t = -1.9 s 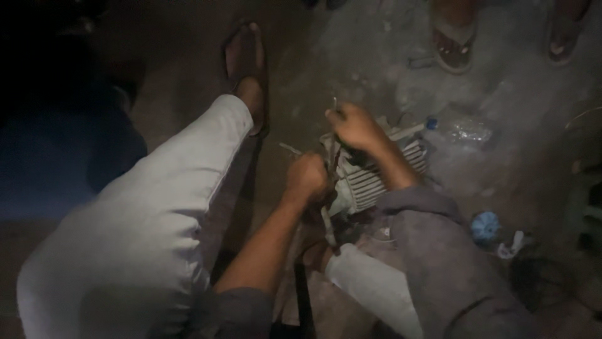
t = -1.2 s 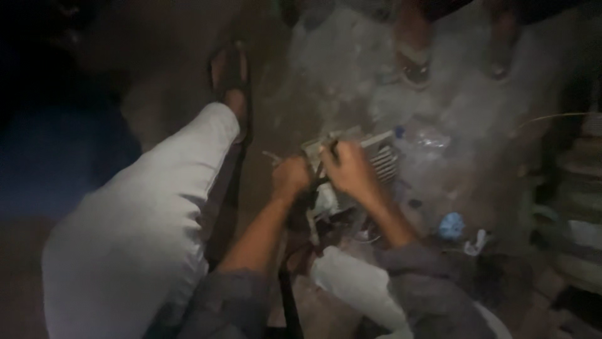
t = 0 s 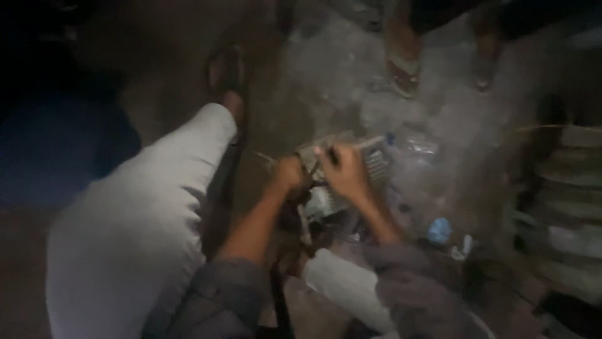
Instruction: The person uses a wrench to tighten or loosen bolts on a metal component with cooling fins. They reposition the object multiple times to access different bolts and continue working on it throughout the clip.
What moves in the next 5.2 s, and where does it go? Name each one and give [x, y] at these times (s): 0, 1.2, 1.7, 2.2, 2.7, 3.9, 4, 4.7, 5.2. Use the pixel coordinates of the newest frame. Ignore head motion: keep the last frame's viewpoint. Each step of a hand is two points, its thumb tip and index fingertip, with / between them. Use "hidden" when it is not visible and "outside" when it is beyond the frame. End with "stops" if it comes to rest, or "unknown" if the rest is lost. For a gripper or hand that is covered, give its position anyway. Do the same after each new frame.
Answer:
metal wrench: [322, 169] [326, 204] [332, 183] [300, 145] [325, 203] [317, 161] [323, 183] [322, 201] [311, 153]
grey finned metal motor housing: [346, 173] [344, 173] [342, 169] [345, 172] [346, 173] [334, 185] [338, 174] stops
left hand: [303, 178]/[299, 174] [301, 166]/[300, 164] [306, 178]/[302, 171] [304, 181]/[299, 175] [305, 173]/[303, 169] [303, 175]/[302, 171] [302, 172]/[299, 169] [304, 174]/[303, 166] [302, 184]/[295, 176]
right hand: [315, 149]/[329, 157] [331, 231]/[333, 210] [348, 179]/[334, 185] [289, 121]/[296, 124] [335, 243]/[334, 221] [317, 141]/[327, 139] [338, 180]/[339, 174] [337, 227]/[333, 212] [307, 137]/[313, 132]

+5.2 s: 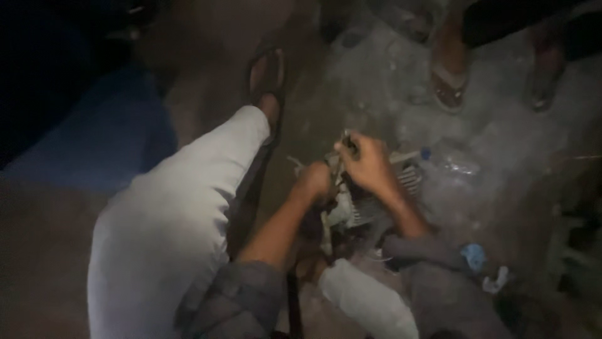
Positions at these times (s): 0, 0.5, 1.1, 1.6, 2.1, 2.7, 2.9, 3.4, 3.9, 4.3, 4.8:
metal wrench: [341, 165] [355, 187] [356, 210] [337, 155] [351, 215] [345, 165] [333, 155] [352, 213] [348, 211] [349, 176] [330, 160]
left hand: [329, 194]/[324, 185] [334, 188]/[329, 180] [334, 187]/[332, 181] [329, 193]/[327, 183] [331, 183]/[329, 178] [332, 190]/[329, 184] [334, 195]/[328, 189] [333, 176]/[331, 176] [331, 190]/[330, 183] [327, 186]/[324, 182] [322, 194]/[318, 186]
right hand: [339, 149]/[346, 144] [368, 189]/[372, 185] [373, 236]/[372, 221] [327, 127]/[333, 120] [367, 251]/[373, 244] [341, 140]/[351, 136] [324, 125]/[334, 128] [363, 254]/[373, 232] [366, 242]/[363, 231] [351, 157]/[356, 158] [317, 122]/[323, 126]

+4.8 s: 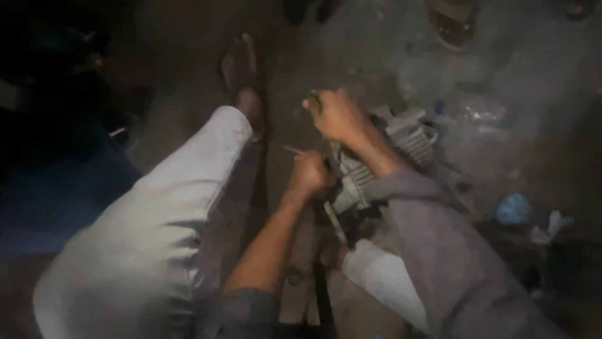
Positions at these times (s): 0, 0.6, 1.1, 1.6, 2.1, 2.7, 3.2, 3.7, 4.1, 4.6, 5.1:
metal wrench: [327, 139] [333, 147] [362, 193] [362, 189] [335, 135] [357, 178] [360, 189] [344, 157] [333, 147] [355, 194] [347, 165]
left hand: [331, 175]/[326, 168] [327, 164]/[324, 160] [338, 158]/[333, 151] [341, 164]/[337, 156] [334, 168]/[330, 158] [341, 168]/[336, 159] [332, 155]/[330, 150] [336, 162]/[331, 155] [329, 166]/[326, 161] [337, 163]/[329, 152] [338, 166]/[329, 156]
right hand: [303, 103]/[313, 104] [322, 119]/[329, 117] [389, 234]/[383, 208] [378, 230]/[380, 203] [310, 98]/[327, 95] [373, 174]/[376, 167] [381, 232]/[380, 216] [338, 135]/[347, 135] [323, 120]/[330, 119] [372, 233]/[375, 226] [348, 151]/[356, 145]

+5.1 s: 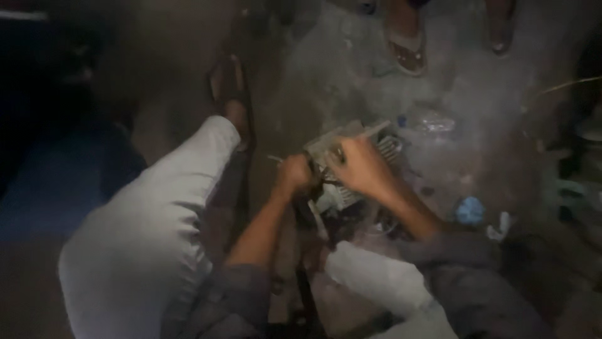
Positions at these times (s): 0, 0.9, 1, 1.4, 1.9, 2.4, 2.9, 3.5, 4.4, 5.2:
metal wrench: [327, 168] [335, 200] [336, 199] [334, 175] [327, 176] [337, 200] [324, 154] [306, 143] [327, 204] [303, 144]
left hand: [317, 175]/[308, 167] [312, 178]/[306, 170] [314, 178]/[311, 167] [318, 175]/[311, 169] [311, 167]/[311, 166] [316, 181]/[313, 174] [317, 181]/[310, 170] [313, 185]/[305, 179] [319, 176]/[316, 171] [305, 172]/[301, 173]
right hand: [328, 154]/[334, 151] [356, 235]/[354, 224] [357, 233]/[356, 225] [335, 156]/[335, 150] [335, 179]/[344, 174] [355, 235]/[350, 219] [321, 133]/[322, 127] [285, 112]/[291, 109] [337, 239]/[331, 228] [282, 109]/[286, 106]

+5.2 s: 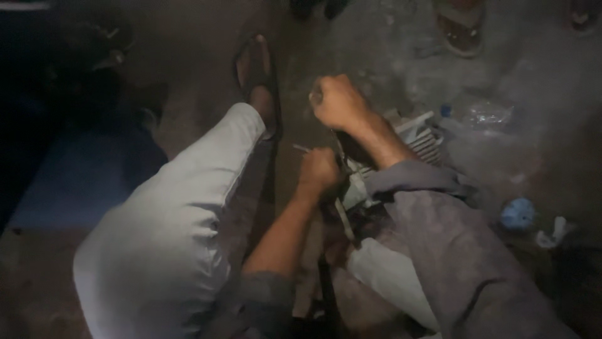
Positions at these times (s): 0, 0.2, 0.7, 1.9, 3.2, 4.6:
metal wrench: [333, 135] [340, 142] [371, 205] [363, 195] [344, 145] [348, 147]
left hand: [334, 163]/[330, 163] [333, 161]/[331, 159] [342, 154]/[340, 151] [335, 154]/[333, 153] [339, 164]/[336, 161] [344, 158]/[337, 154]
right hand: [312, 95]/[316, 92] [325, 104]/[330, 101] [390, 256]/[385, 245] [386, 234]/[388, 231] [341, 122]/[347, 121] [347, 127]/[350, 123]

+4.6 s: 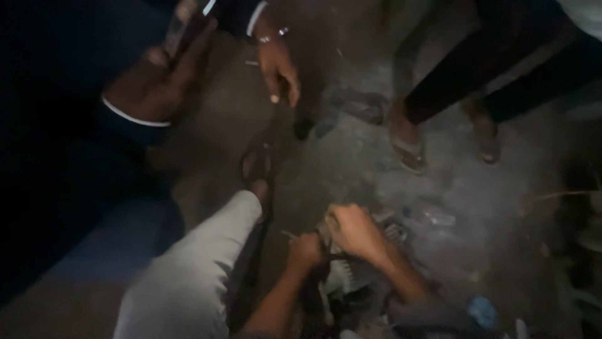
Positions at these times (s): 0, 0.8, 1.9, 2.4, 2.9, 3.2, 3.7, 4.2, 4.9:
metal wrench: [329, 237] [343, 270] [319, 223] [348, 281] [337, 286] [343, 251] [331, 245] [344, 291] [343, 247]
left hand: [324, 250]/[318, 246] [331, 254]/[321, 245] [314, 247]/[310, 247] [322, 248]/[322, 246] [322, 241]/[322, 235] [318, 245]/[317, 245] stops
right hand: [329, 221]/[331, 218] [354, 279]/[352, 270] [303, 190]/[308, 189] [366, 304]/[365, 296] [351, 336]/[344, 324] [357, 242]/[357, 237] [332, 230]/[337, 230] outside/[355, 331] [354, 230]/[360, 226]

